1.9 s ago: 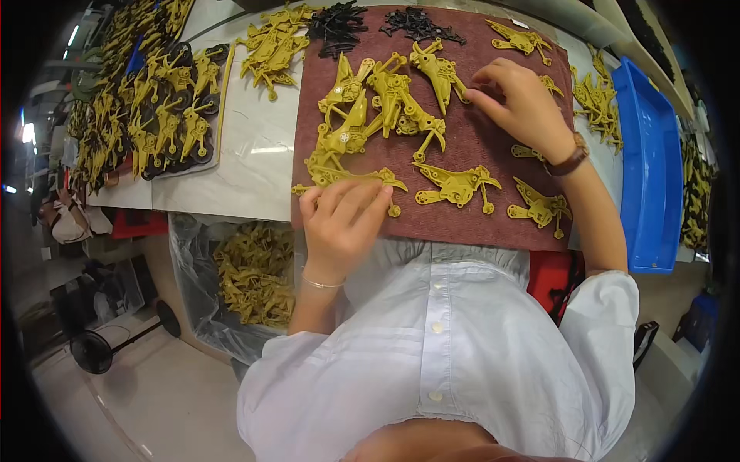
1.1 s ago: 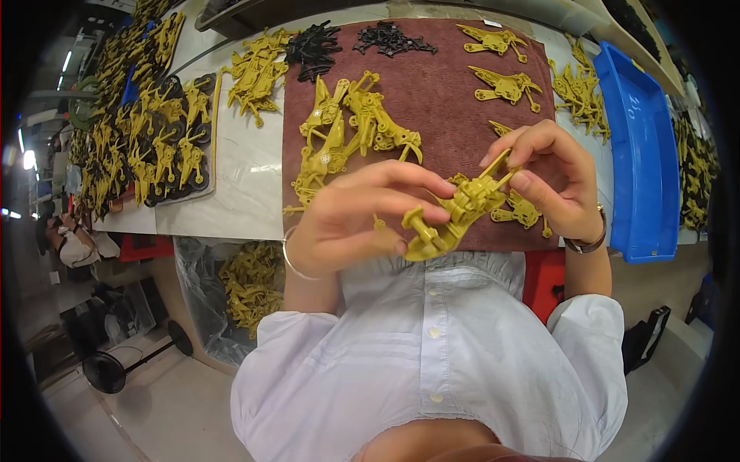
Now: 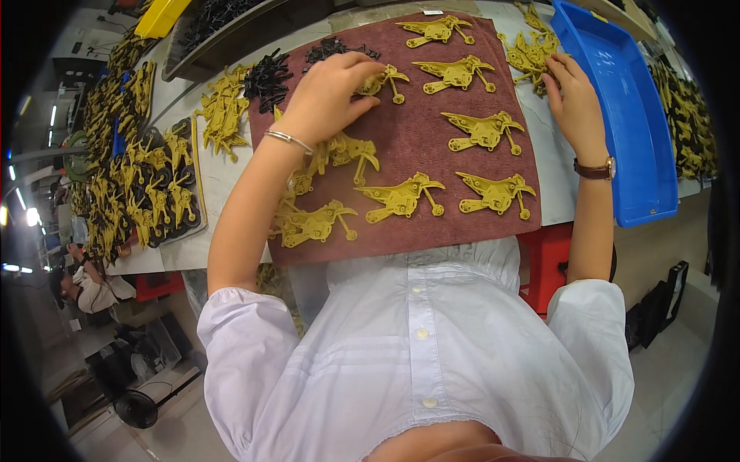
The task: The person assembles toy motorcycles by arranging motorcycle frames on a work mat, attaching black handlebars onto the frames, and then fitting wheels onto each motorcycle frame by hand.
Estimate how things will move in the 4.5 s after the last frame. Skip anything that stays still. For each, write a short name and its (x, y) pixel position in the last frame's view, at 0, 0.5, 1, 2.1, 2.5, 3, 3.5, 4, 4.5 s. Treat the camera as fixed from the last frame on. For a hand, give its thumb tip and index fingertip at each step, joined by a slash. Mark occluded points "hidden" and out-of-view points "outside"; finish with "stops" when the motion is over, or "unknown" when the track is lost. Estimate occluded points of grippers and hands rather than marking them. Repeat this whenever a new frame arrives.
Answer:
yellow motorcycle frame half: (343, 150) (348, 148) (337, 144) (374, 132) (384, 131) (380, 137) (403, 133) stops
yellow motorcycle frame half: (402, 198) (402, 198) (402, 198) (402, 198) (402, 198) (402, 198) (402, 198) (421, 197) (428, 201)
left hand: (370, 102)/(380, 77) (341, 162)/(360, 131) (294, 162)/(297, 138) (367, 152)/(382, 125) (377, 145)/(385, 118) (350, 156)/(368, 125) (387, 177)/(397, 134) (407, 220)/(422, 183) (412, 221)/(428, 182)
right hand: (547, 76)/(547, 62) (483, 136)/(480, 113) (369, 177)/(367, 167) (544, 52)/(539, 40) (485, 112)/(478, 85) (492, 145)/(480, 115) (501, 194)/(488, 152) (506, 209)/(494, 172) (507, 208)/(493, 171)

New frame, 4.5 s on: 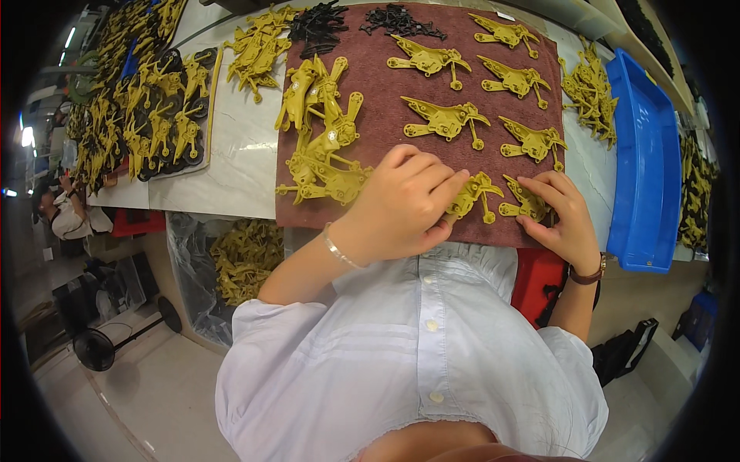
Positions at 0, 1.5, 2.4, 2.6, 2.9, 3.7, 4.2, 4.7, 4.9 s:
yellow motorcycle frame half: (310, 179) (305, 129) (354, 122) (359, 120) (352, 145) (347, 137) stops
yellow motorcycle frame half: (327, 89) (327, 89) (327, 89) (327, 89) (327, 89) (324, 93) (326, 96) (342, 69) (366, 61)
yellow motorcycle frame: (331, 139) (331, 139) (331, 139) (331, 139) (307, 145) (248, 147) (230, 157) stops
yellow motorcycle frame: (297, 94) (297, 94) (297, 94) (297, 94) (297, 94) (277, 97) (269, 101) (258, 107) (253, 110)
yellow motorcycle frame half: hidden hidden hidden hidden hidden hidden hidden (352, 62) (416, 51)
left hand: (439, 210)/(468, 176) (292, 129)/(266, 84) (325, 215)/(330, 170) (303, 206)/(292, 161) (299, 195)/(289, 167) (259, 155)/(245, 126) (313, 119)/(329, 104) (343, 83)/(345, 68) (368, 75)/(365, 60)
right hand: (526, 221)/(524, 183) (369, 146)/(349, 105) (391, 113)/(377, 100) (399, 112)/(385, 99) (384, 131)/(369, 122) (353, 77)/(323, 72) (350, 80)/(332, 75) (352, 101)/(357, 77) (438, 61)/(431, 50)

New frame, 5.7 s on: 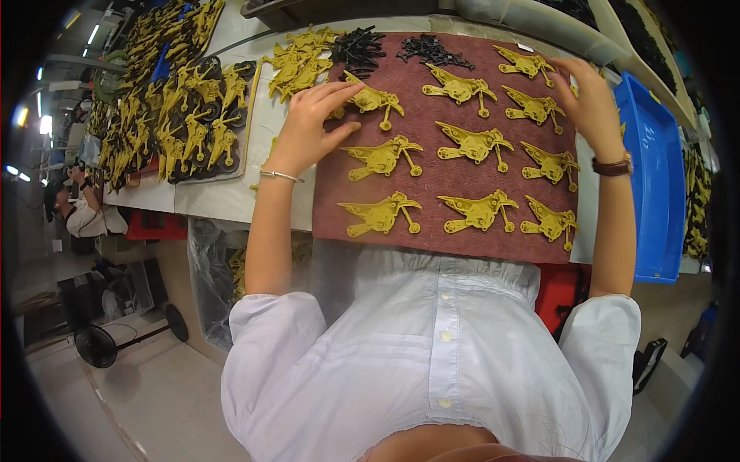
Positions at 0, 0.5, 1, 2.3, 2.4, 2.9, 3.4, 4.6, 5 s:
yellow motorcycle frame: (305, 119) (305, 118) hidden hidden hidden (270, 127) stops
black toy handlebar: hidden hidden hidden hidden hidden (355, 30) (365, 48) (380, 74) (381, 80)
left hand: (357, 125)/(363, 88) (313, 129)/(309, 103) (321, 112)/(322, 89) (329, 78)/(330, 68) (329, 74)/(329, 65) (350, 40)/(352, 32) (356, 54)/(354, 47) (372, 106)/(367, 81) (375, 117)/(368, 88)
right hand: (554, 79)/(556, 66) (373, 108)/(376, 84) (383, 82)/(367, 63) (369, 50)/(369, 39) (367, 46)/(366, 37) (370, 21)/(359, 29) (383, 37)/(378, 43) (394, 73)/(402, 71) (395, 78)/(399, 68)

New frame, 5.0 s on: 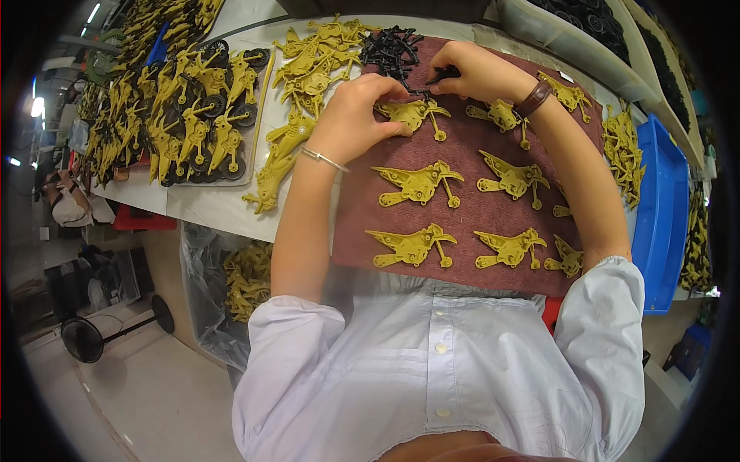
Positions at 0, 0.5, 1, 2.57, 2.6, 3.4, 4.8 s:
yellow motorcycle frame half: (412, 246) (412, 246) (412, 246) (412, 246) (412, 246) (412, 246) (395, 238)
yellow motorcycle frame half: (419, 184) (419, 184) (419, 184) (406, 177) stops
black toy handlebar: hidden hidden (451, 116) (419, 153) stops
black toy handlebar: hidden hidden hidden hidden hidden (438, 204) (403, 210)
left hand: (408, 131)/(403, 97) (402, 127)/(422, 101) (399, 202)/(415, 173) (392, 205)/(398, 176) (394, 213)/(398, 181) (403, 238)/(404, 197) (379, 256)/(404, 224)
right hand: (431, 89)/(435, 78) (435, 90)/(431, 72) (455, 125)/(452, 129) (441, 145)/(433, 134) (448, 141)/(437, 134) (449, 201)/(439, 191) (423, 214)/(419, 204)

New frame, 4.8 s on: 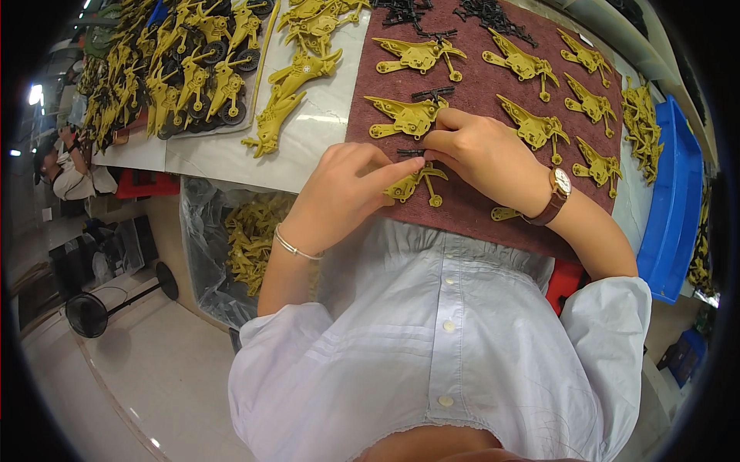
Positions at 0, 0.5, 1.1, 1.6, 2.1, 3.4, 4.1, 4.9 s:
yellow motorcycle frame half: (405, 181) (403, 179) (398, 179) (393, 178) (401, 180) (387, 177) stops
black toy handlebar: hidden hidden (514, 158) (527, 193) (581, 192) (543, 176) (538, 182) (544, 179)
black toy handlebar: hidden hidden hidden hidden hidden (579, 181) (580, 175) (546, 108)
left hand: (386, 203)/(414, 168) (378, 196)/(416, 161) (467, 204)/(478, 164) (478, 208)/(485, 179) (394, 208)/(406, 160) (507, 229)/(536, 198) (512, 221)/(528, 200) (507, 134)/(516, 114)
right hand: (435, 159)/(431, 149) (468, 150)/(451, 130) (539, 150)/(518, 119) (526, 204)/(519, 189) (585, 186)/(589, 166) (553, 182)/(555, 174) (548, 183)/(564, 171) (548, 114)/(549, 103)

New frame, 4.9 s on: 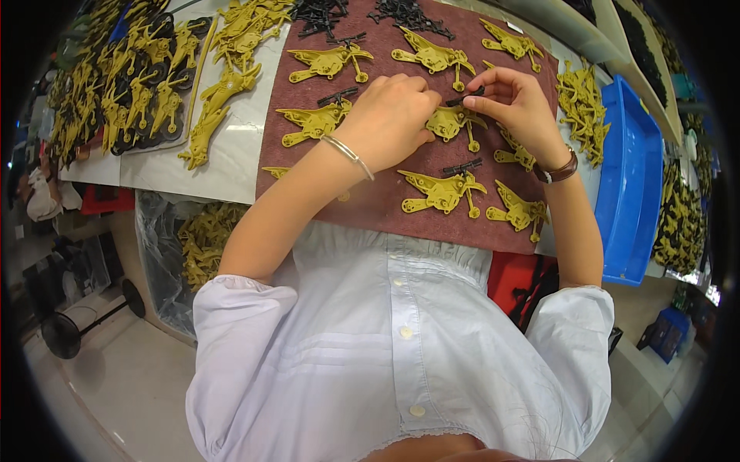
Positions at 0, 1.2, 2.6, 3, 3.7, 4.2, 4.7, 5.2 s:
right hand: (467, 103)/(469, 92) (471, 105)/(478, 98) (482, 138)/(473, 110) (480, 144)/(473, 113) (493, 108)/(486, 102) (474, 117)/(474, 107) (433, 72)/(435, 56) (326, 31)/(343, 26)

